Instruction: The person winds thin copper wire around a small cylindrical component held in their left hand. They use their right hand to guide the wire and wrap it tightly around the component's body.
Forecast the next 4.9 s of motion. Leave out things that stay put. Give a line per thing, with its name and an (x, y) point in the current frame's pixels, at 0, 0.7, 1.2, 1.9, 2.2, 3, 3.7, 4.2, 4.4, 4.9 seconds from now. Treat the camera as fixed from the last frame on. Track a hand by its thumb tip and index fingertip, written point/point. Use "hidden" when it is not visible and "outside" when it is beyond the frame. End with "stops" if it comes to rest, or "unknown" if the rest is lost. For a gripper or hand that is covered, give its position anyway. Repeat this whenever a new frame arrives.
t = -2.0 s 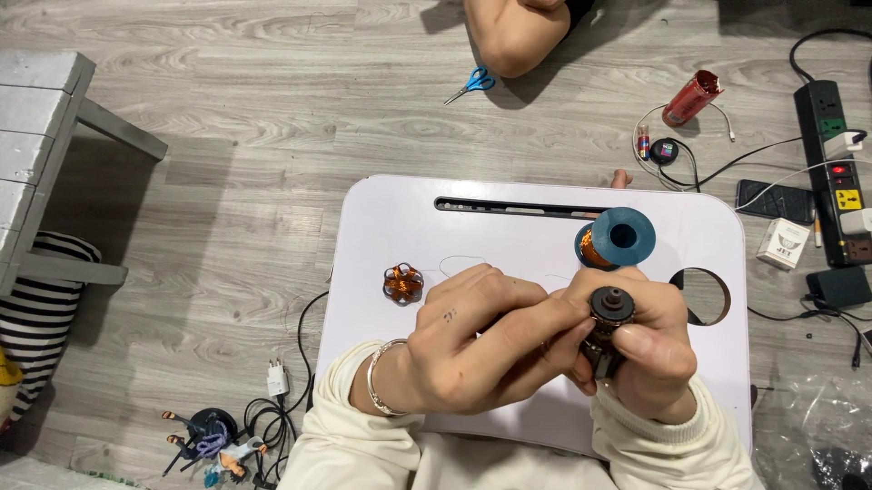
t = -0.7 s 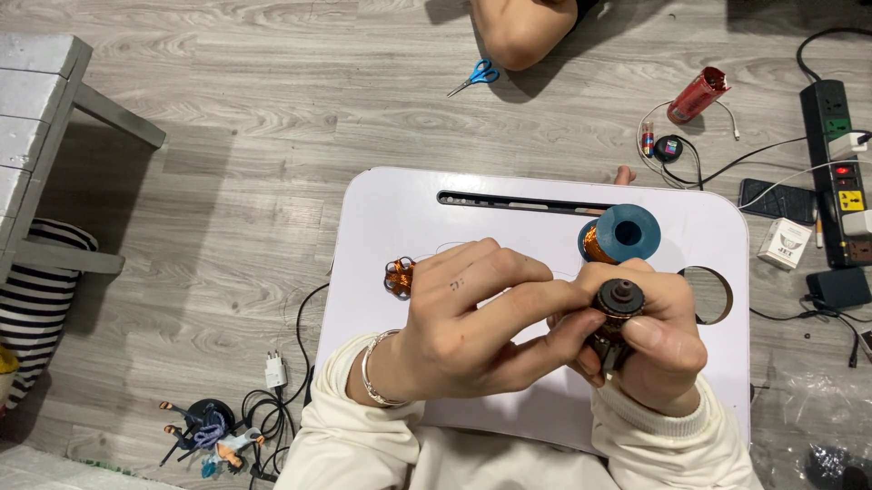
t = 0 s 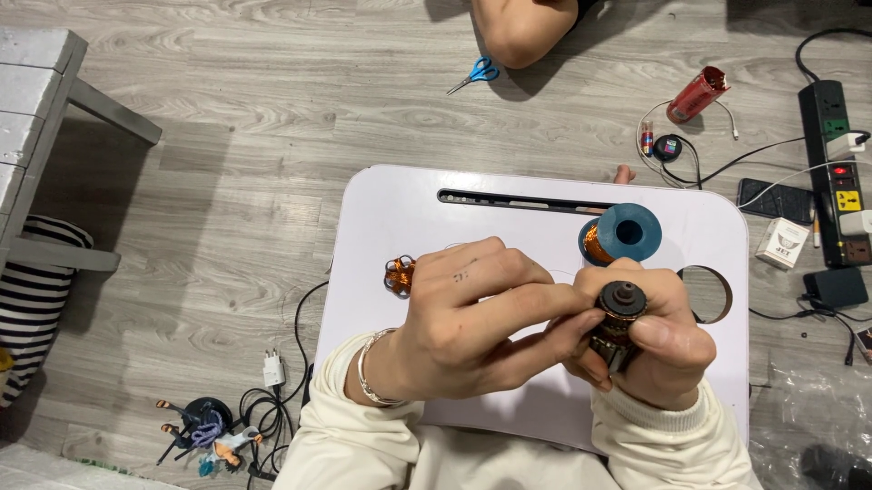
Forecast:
dark cylindrical motor armature: (619, 314) (616, 313) (609, 307) (612, 302) (608, 300) (605, 297) (613, 302) (588, 319) (588, 316) (595, 308)
thin copper wire strand: (594, 304) (592, 309) (581, 321) (598, 317) (597, 317) (594, 311) (601, 318) (579, 335) (577, 332) (579, 313)
left hand: (592, 311)/(585, 297) (607, 317)/(582, 293) (599, 325)/(580, 308) (591, 326)/(585, 308) (587, 319)/(580, 304) (562, 320)/(577, 299) (587, 331)/(590, 301) (569, 342)/(564, 327) (565, 339)/(563, 322) (582, 322)/(569, 303)
right hand: (637, 328)/(600, 344) (622, 330)/(575, 333) (608, 321)/(573, 324) (605, 317)/(567, 307) (601, 317)/(564, 310) (597, 311)/(561, 299) (609, 318)/(575, 318) (577, 330)/(563, 328) (577, 328)/(561, 327) (588, 323)/(561, 331)

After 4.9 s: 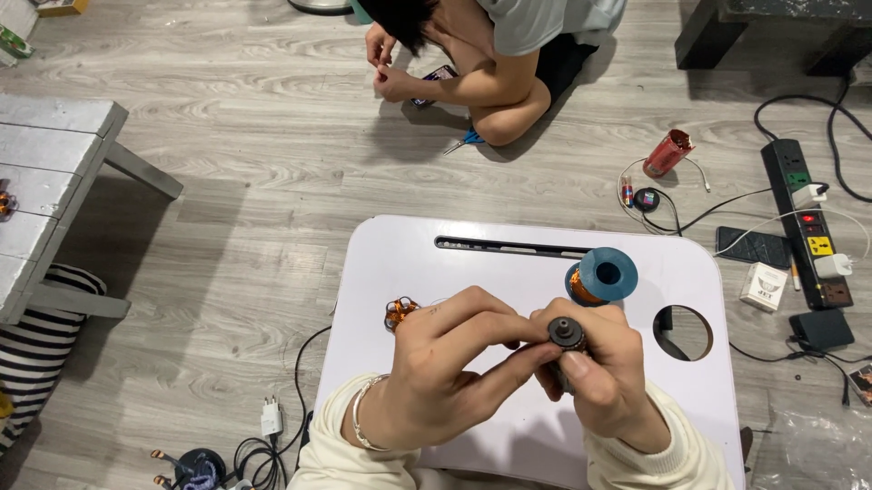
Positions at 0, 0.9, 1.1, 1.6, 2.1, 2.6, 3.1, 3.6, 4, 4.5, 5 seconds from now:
dark cylindrical motor armature: (567, 339) (568, 327) (568, 328) (575, 327) (576, 330) (573, 334) (573, 337) (580, 347) stops
thin copper wire strand: (549, 340) (553, 333) (552, 334) (563, 339) (565, 340) (564, 345) (567, 348) (571, 350) (566, 347) stops
left hand: (552, 349)/(540, 331) (546, 336)/(539, 330) (542, 336)/(537, 330) (542, 350)/(554, 332) (549, 345)/(556, 330) (553, 351)/(555, 336) (553, 352)/(557, 337) (563, 356)/(562, 340) (563, 348)/(553, 341) (563, 347)/(553, 335) (561, 343)/(548, 334)
right hand: (559, 351)/(541, 362) (566, 340)/(536, 339) (558, 338)/(536, 341) (571, 338)/(543, 346) (571, 338)/(544, 350) (571, 347)/(537, 351) (572, 350)/(540, 352) (582, 355)/(551, 366) (589, 360)/(550, 368) (602, 362)/(576, 379) (602, 357)/(569, 375)

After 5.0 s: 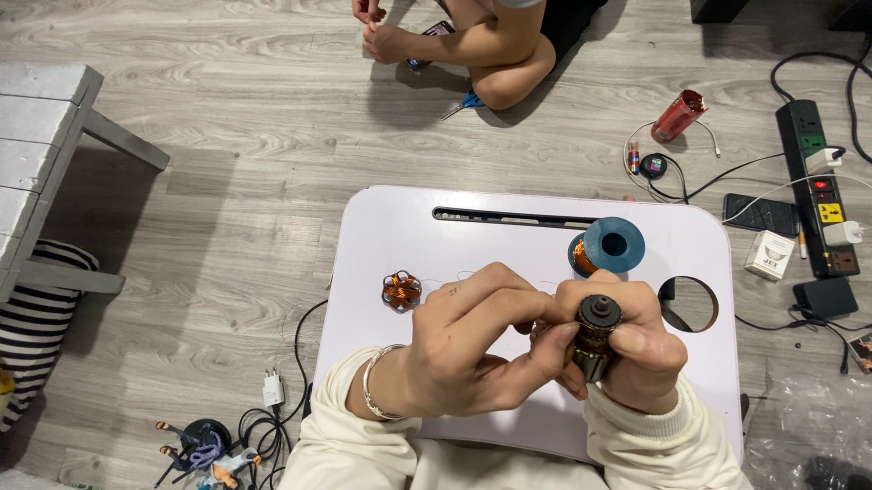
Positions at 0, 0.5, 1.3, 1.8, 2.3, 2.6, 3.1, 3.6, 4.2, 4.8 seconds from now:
dark cylindrical motor armature: (595, 328) (595, 339) (558, 337) (557, 294) (574, 286) (595, 291) (623, 294) (619, 311) (615, 316) (619, 326)
thin copper wire strand: (572, 321) (544, 321) hidden hidden (572, 305) (585, 308) (595, 304) (596, 305) (591, 300) (562, 310)
left hand: (569, 322)/(556, 312) (560, 326)/(556, 308) (537, 286)/(556, 292) (552, 296)/(561, 297) (549, 288)/(557, 293) (569, 301)/(567, 295) (573, 301)/(569, 292) (578, 307)/(568, 291) (585, 298)/(570, 285) (584, 315)/(573, 298)
right hand: (613, 337)/(575, 353) (603, 348)/(576, 363) (557, 347)/(577, 338) (524, 320)/(590, 312) (559, 288)/(595, 297) (581, 292)/(591, 295) (616, 294)/(590, 310) (624, 312)/(578, 323) (627, 319)/(590, 339) (636, 336)/(599, 354)

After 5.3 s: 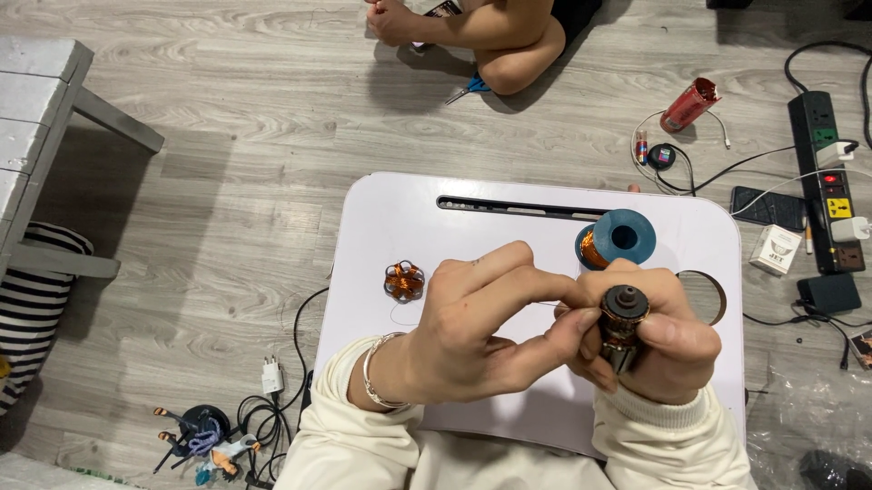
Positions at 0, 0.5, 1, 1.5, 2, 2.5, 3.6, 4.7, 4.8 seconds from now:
dark cylindrical motor armature: (621, 318) (629, 336) (608, 362) (571, 321) (571, 289) (566, 280) (586, 273) (622, 283) (622, 287)
thin copper wire strand: (561, 305) (558, 312) (581, 332) hidden hidden hidden (599, 292) (606, 291) (607, 294)
left hand: (586, 304)/(579, 289) (578, 319)/(572, 301) (568, 330)/(572, 316) (550, 284)/(561, 285) (557, 272)/(575, 278) (565, 276)/(575, 280) (565, 282)/(585, 282) (585, 299)/(589, 280) (585, 302)/(590, 282)
right hand: (642, 329)/(602, 349) (650, 347)/(614, 382) (621, 383)/(600, 384) (574, 324)/(595, 320) (553, 292)/(604, 307) (532, 298)/(603, 302) (549, 297)/(614, 291) (623, 284)/(593, 310) (624, 290)/(589, 311)

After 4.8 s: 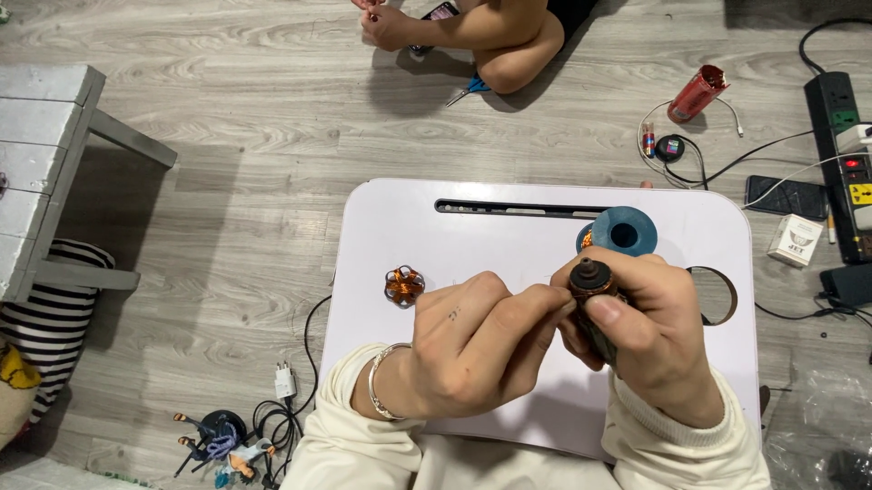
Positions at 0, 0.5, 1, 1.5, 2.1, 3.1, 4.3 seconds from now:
dark cylindrical motor armature: (593, 291) (584, 296) (588, 303) (590, 307) (587, 310) (593, 311) (594, 315)
thin copper wire strand: (574, 299) (563, 300) (571, 301) (571, 305) (565, 310) (574, 319) (575, 324)
left hand: (551, 308)/(557, 287) (553, 304)/(546, 288) (565, 303)/(549, 294) (569, 311)/(553, 296) (560, 316)/(538, 302) (576, 329)/(558, 314) (576, 331)/(556, 319)
right hand: (589, 295)/(564, 316) (582, 307)/(562, 275) (593, 310)/(556, 289) (596, 313)/(557, 294) (592, 324)/(596, 288) (608, 325)/(580, 289) (605, 329)/(579, 295)

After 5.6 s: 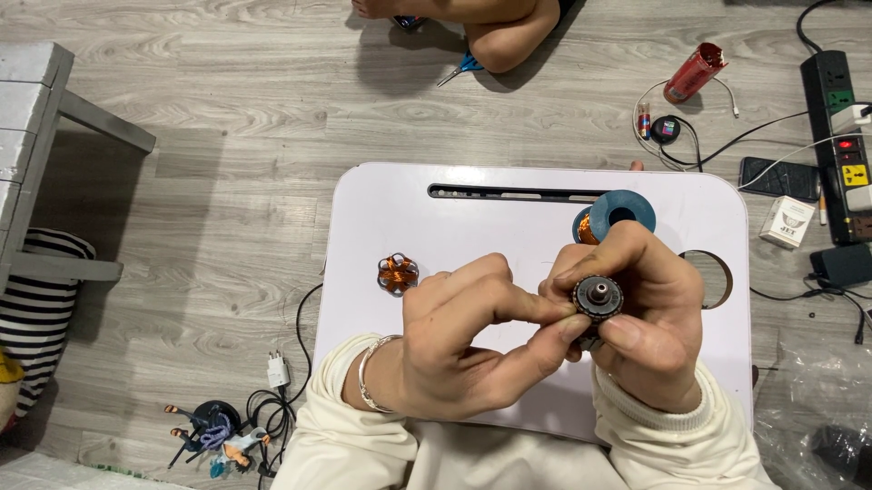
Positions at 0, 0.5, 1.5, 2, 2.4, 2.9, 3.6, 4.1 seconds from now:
dark cylindrical motor armature: (597, 302) (601, 307) (591, 295) (595, 300) (597, 301) (567, 272) (588, 293) (594, 298)
thin copper wire strand: (578, 313) (582, 316) (576, 301) (582, 309) (582, 311) (548, 287) (572, 304) (577, 310)
left hand: (579, 323)/(557, 305) (583, 326)/(561, 308) (573, 314)/(552, 298) (582, 321)/(560, 309) (583, 322)/(557, 307) (551, 297)/(521, 288) (569, 316)/(550, 301) (575, 319)/(551, 309)
right hand: (606, 317)/(578, 283) (611, 328)/(577, 287) (607, 309)/(556, 280) (607, 313)/(559, 293) (599, 313)/(562, 295) (569, 302)/(573, 256) (603, 306)/(573, 267) (597, 313)/(577, 277)

